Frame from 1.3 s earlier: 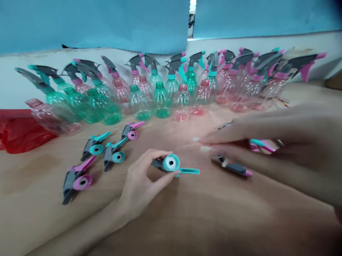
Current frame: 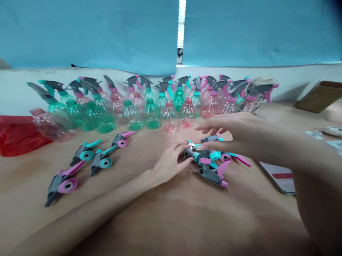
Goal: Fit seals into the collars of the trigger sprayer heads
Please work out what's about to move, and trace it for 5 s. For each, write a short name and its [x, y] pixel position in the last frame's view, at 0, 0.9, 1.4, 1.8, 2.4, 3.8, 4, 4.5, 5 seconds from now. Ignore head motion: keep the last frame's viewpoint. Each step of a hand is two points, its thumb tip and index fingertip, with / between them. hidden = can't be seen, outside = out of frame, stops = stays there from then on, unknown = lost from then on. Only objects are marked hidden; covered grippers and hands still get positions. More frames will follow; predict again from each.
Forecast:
teal and grey trigger sprayer head: [102, 161] [101, 163] [127, 188] [153, 181] [145, 173] [141, 168] stops
left hand: [191, 158]/[193, 147] [109, 171]/[111, 162] [135, 199]/[139, 187] [157, 188]/[160, 186] [151, 179]/[156, 172] [147, 174]/[150, 162] [148, 176]/[149, 163] stops
right hand: [202, 146]/[195, 132] [114, 197]/[130, 190] [138, 188]/[139, 192] [167, 172]/[158, 181] [157, 170]/[157, 172] [156, 169]/[152, 177] [155, 166]/[154, 166] [153, 167]/[157, 177] [151, 170]/[147, 173]

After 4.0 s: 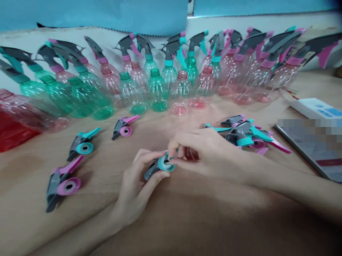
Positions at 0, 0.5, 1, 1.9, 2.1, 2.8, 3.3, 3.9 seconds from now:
teal and grey trigger sprayer head: [161, 164] [157, 164] [154, 166] [161, 167] [161, 167] [165, 166] [168, 167] [171, 169]
left hand: [166, 172]/[166, 156] [165, 173]/[163, 155] [166, 174]/[166, 155] [168, 175]/[167, 161] [168, 176]/[168, 163] [166, 175]/[166, 158] [169, 178]/[168, 162] [172, 182]/[174, 165]
right hand: [177, 161]/[176, 162] [175, 162]/[181, 175] [172, 167]/[166, 170] [172, 170]/[169, 164] [174, 170]/[169, 166] [178, 162]/[178, 164] [180, 170]/[186, 175] [185, 179]/[185, 188]

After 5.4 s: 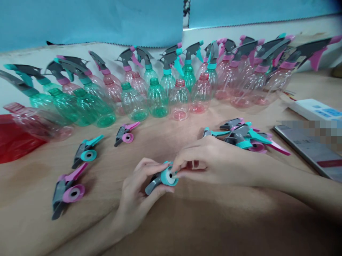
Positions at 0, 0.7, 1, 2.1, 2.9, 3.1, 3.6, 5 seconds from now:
teal and grey trigger sprayer head: [165, 177] [165, 176] [165, 175] [165, 172] [164, 174] [165, 173] [171, 177] [232, 127]
left hand: [171, 186]/[170, 170] [171, 185]/[169, 169] [171, 186]/[169, 170] [170, 182]/[170, 166] [171, 184]/[169, 165] [170, 185]/[169, 166] [172, 183]/[172, 166] [221, 132]/[218, 128]
right hand: [184, 173]/[176, 177] [185, 171]/[177, 178] [185, 172]/[175, 178] [179, 173]/[175, 180] [179, 173]/[171, 176] [178, 174]/[171, 177] [182, 177]/[175, 179] [234, 104]/[222, 104]

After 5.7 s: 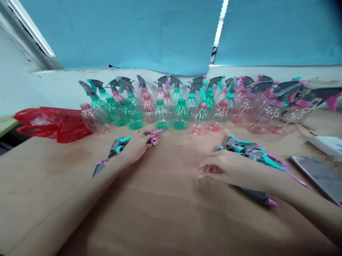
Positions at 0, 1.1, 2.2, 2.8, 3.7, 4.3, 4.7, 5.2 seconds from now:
pink and grey trigger sprayer head: [151, 138] [204, 167] [200, 162] [199, 159] [201, 164] [201, 165] [201, 162] [199, 160]
left hand: [153, 142]/[156, 137] [209, 181]/[211, 171] [201, 168]/[199, 164] [201, 167]/[199, 160] [201, 171]/[202, 163] [199, 171]/[202, 165] [201, 169]/[201, 162] [202, 168]/[200, 162]
right hand: [204, 175]/[199, 173] [212, 158]/[210, 160] [213, 173]/[212, 179] [208, 163]/[199, 164] [208, 169]/[207, 171] [210, 173]/[207, 170] [208, 167]/[206, 167] [210, 165]/[202, 168]

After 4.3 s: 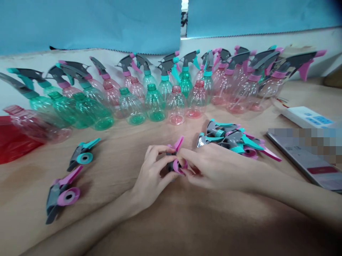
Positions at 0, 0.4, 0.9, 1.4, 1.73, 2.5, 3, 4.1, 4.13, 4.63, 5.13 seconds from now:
pink and grey trigger sprayer head: [176, 165] [175, 163] [173, 160] [174, 160] [176, 161] [181, 166] [183, 169] [179, 167] stops
left hand: [177, 169]/[180, 162] [179, 167]/[178, 160] [180, 167]/[177, 160] [180, 167]/[178, 158] [178, 168]/[180, 160] [184, 174]/[185, 166] [184, 175]/[187, 166] [185, 176]/[182, 164] stops
right hand: [187, 172]/[185, 169] [185, 166]/[183, 165] [186, 163]/[180, 166] [185, 163]/[181, 171] [185, 165]/[186, 166] [189, 169]/[191, 173] [193, 167]/[196, 174] [190, 172]/[192, 176] [190, 172]/[193, 175] unknown

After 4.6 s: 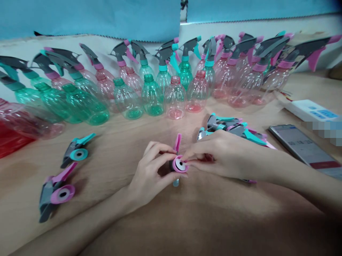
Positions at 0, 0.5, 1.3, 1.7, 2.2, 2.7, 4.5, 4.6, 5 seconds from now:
pink and grey trigger sprayer head: [178, 164] [178, 165] [177, 165] [177, 163] [177, 164] [177, 164] [212, 126] stops
left hand: [187, 175]/[182, 161] [186, 174]/[182, 162] [183, 170]/[181, 162] [185, 169]/[180, 162] [185, 171]/[181, 162] [185, 172]/[182, 162] [103, 181]/[112, 172] [69, 192]/[82, 182] [73, 202]/[75, 184]

